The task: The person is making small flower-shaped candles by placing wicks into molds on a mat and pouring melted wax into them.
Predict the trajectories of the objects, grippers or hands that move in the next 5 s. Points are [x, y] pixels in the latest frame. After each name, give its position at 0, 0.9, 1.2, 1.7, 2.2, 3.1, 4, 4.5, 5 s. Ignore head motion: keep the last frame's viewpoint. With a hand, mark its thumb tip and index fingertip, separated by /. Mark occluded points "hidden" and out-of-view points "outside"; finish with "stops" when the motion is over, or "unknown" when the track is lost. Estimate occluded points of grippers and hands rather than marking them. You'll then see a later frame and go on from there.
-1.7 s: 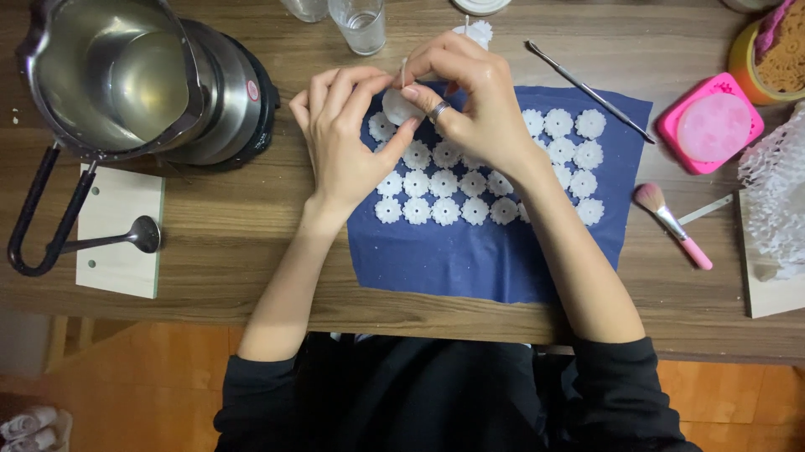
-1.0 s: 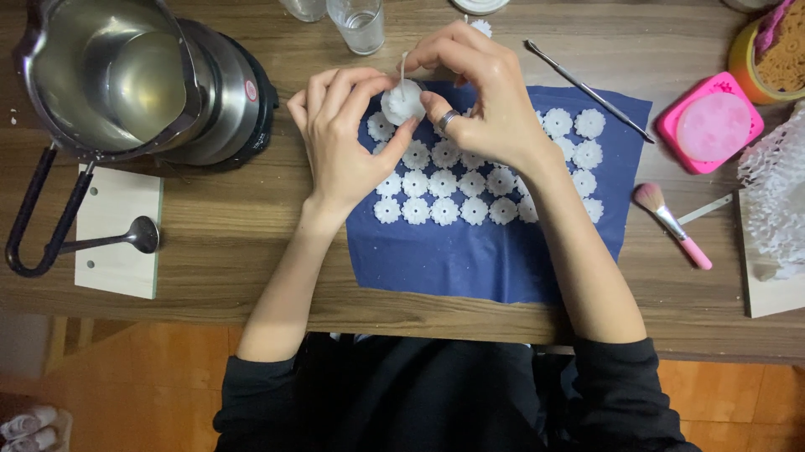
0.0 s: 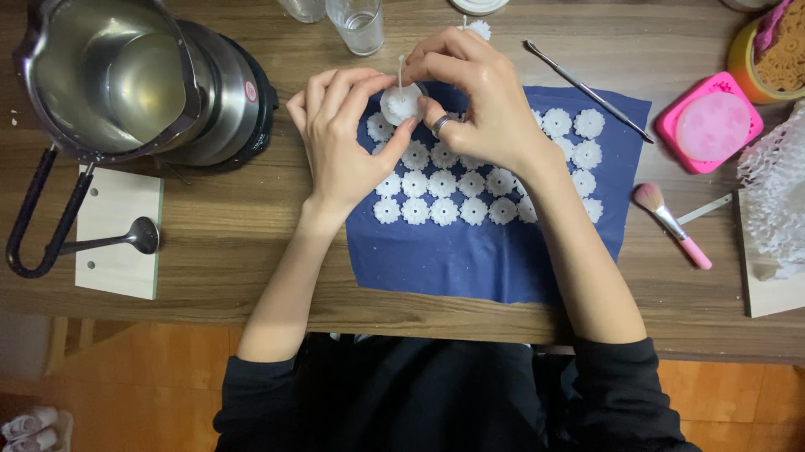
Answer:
thin metal sculpting tool: [587, 92] [587, 92] [587, 92] [587, 92] [587, 92] [587, 92] [569, 156] [559, 191] [588, 168]
left hand: [415, 116]/[395, 86] [351, 87]/[354, 100] [326, 107]/[330, 129] [392, 193]/[386, 176] [469, 242]/[450, 179] [468, 168]/[469, 148] [488, 180]/[489, 142] [472, 181]/[478, 178] [473, 180]/[476, 193]
right hand: [434, 105]/[404, 88] [517, 27]/outside [791, 14]/outside [598, 204]/[583, 194] [543, 198]/[569, 143] [564, 123]/[579, 121] [570, 84]/[562, 89] [531, 183]/[518, 179] [534, 167]/[529, 171]

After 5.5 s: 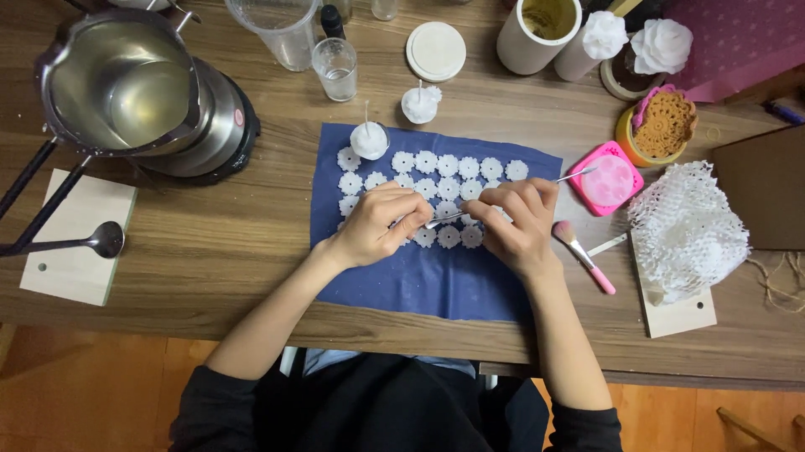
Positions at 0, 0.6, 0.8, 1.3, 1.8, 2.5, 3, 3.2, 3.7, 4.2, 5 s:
thin metal sculpting tool: [509, 197] [519, 205] [510, 199] [500, 205] [508, 205] [482, 210] [515, 202] [509, 205] [515, 207] [505, 210] [507, 217]
left hand: [429, 211]/[421, 231] [168, 111]/[168, 148] [156, 122]/[114, 90] [450, 237]/[447, 212] [460, 193]/[467, 193] [422, 194]/[434, 196] [305, 169]/[318, 174] [188, 115]/[169, 117] [330, 216]/[333, 196] [395, 253]/[366, 176] [377, 226]/[370, 203]
right hand: [488, 201]/[470, 210] [496, 204]/[476, 207] [506, 201]/[479, 200] [503, 204]/[485, 202] [517, 200]/[487, 195] [491, 214]/[456, 202] [515, 198]/[493, 190] [523, 203]/[496, 192] [498, 215]/[506, 193] [490, 215]/[489, 198] [486, 222]/[481, 206]

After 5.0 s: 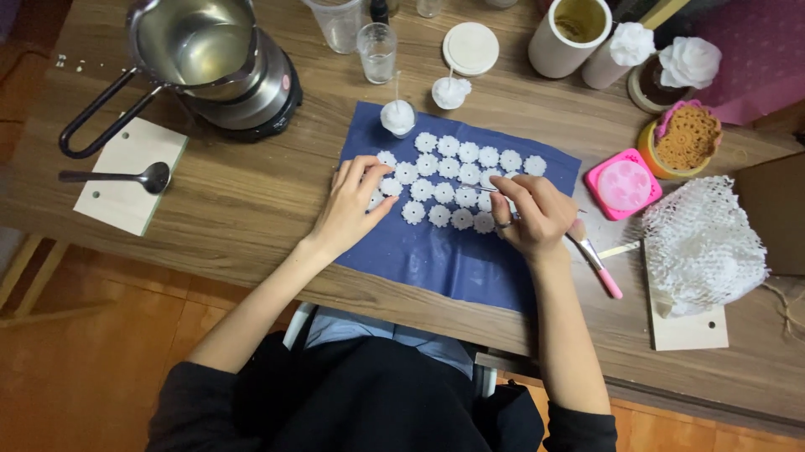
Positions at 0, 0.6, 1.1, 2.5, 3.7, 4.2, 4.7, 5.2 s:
steel melting pot with black handle: [192, 38] [192, 38] [192, 38] [192, 38] [303, 179] [333, 211] [352, 209] [353, 206]
thin metal sculpting tool: [518, 198] [508, 198] [501, 192] [495, 195] hidden [449, 181] stops
bunch of white wax flowers: [375, 191] [350, 188] [372, 173] [432, 170] stops
left hand: [393, 197]/[390, 173] [371, 171]/[373, 173] [345, 143]/[361, 136] [194, 105]/[132, 60] [256, 228]/[220, 206] [288, 251]/[258, 233] [307, 245]/[280, 227] [314, 248]/[284, 230]
right hand: [496, 193]/[494, 181] [495, 193]/[493, 183] [489, 175]/[487, 174] [478, 175]/[486, 174] [443, 195]/[455, 173] [404, 206]/[404, 197] [432, 208]/[427, 199] [433, 203]/[432, 196]

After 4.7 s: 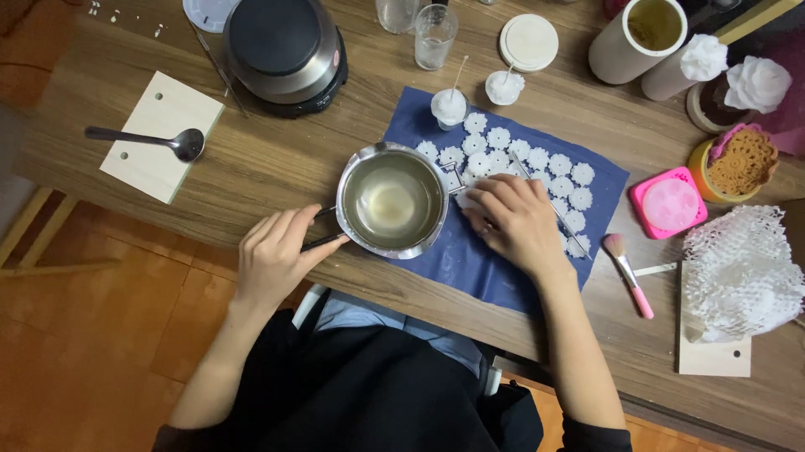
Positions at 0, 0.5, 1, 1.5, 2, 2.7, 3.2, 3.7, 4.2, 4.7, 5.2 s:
white wax flower: [468, 198] [470, 197] [459, 192] [390, 200] [519, 180] [495, 181] [494, 187] [492, 189] [494, 191] [498, 190] [502, 194]
left hand: [342, 233]/[317, 212] [351, 237]/[322, 216] [263, 195]/[285, 197] [283, 199]/[298, 208] [284, 202]/[298, 212] [330, 281]/[330, 287] [337, 289]/[333, 291] [337, 289]/[333, 290] [329, 270]/[324, 282] [322, 247]/[303, 275] [301, 249]/[312, 268]
right hand: [473, 208]/[470, 198] [475, 202]/[476, 195] [462, 196]/[469, 193] [404, 204]/[411, 203] [530, 177]/[536, 183] [500, 191]/[508, 192] [495, 200]/[504, 198] [493, 206]/[503, 201] [493, 201]/[506, 185] [491, 202]/[501, 181] [501, 207]/[508, 190]

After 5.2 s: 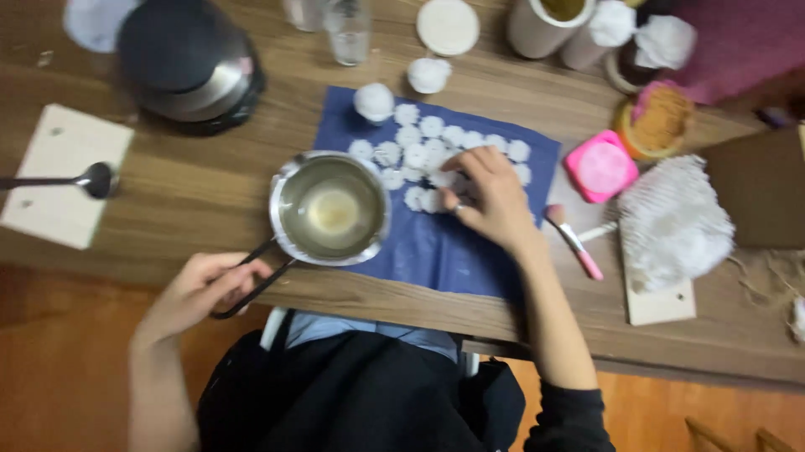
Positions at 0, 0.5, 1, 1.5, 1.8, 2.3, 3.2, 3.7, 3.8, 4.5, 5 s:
steel melting pot with black handle: [330, 208] [321, 207] [329, 202] [242, 149] [124, 30] [156, 26] [98, 11] [98, 9] [108, 12] [133, 20] [137, 20]
left hand: [246, 267]/[262, 284] [242, 268]/[264, 276] [250, 268]/[270, 279] [144, 246]/[182, 255] [76, 157]/[123, 168] [80, 121]/[122, 128] [1, 81]/[51, 98] outside/[47, 93] [14, 86]/[66, 100] outside/[114, 113] [321, 243]/[320, 207]
right hand: [441, 191]/[446, 173] [446, 182]/[458, 181] [446, 186]/[460, 186] [442, 185]/[455, 177] stops

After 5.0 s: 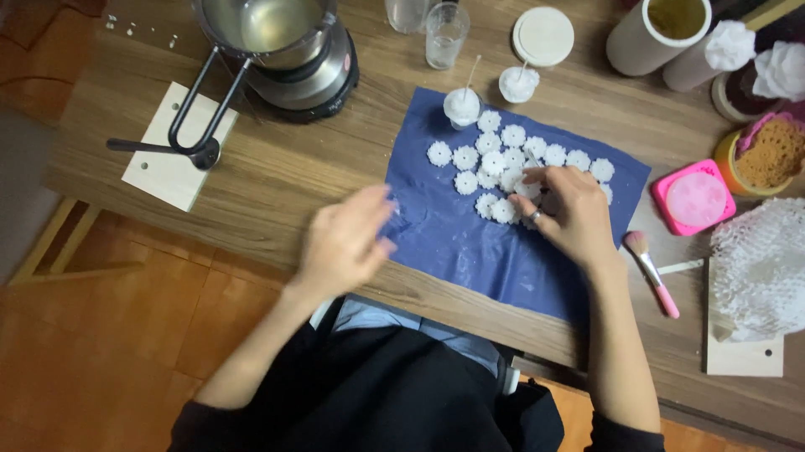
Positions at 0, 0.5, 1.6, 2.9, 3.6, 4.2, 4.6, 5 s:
left hand: [388, 240]/[392, 205] [420, 275]/[404, 205] [386, 225]/[370, 198] [392, 210]/[382, 194] [440, 276]/[436, 202] [428, 271]/[419, 208] [418, 282]/[415, 222] [430, 281]/[424, 224]

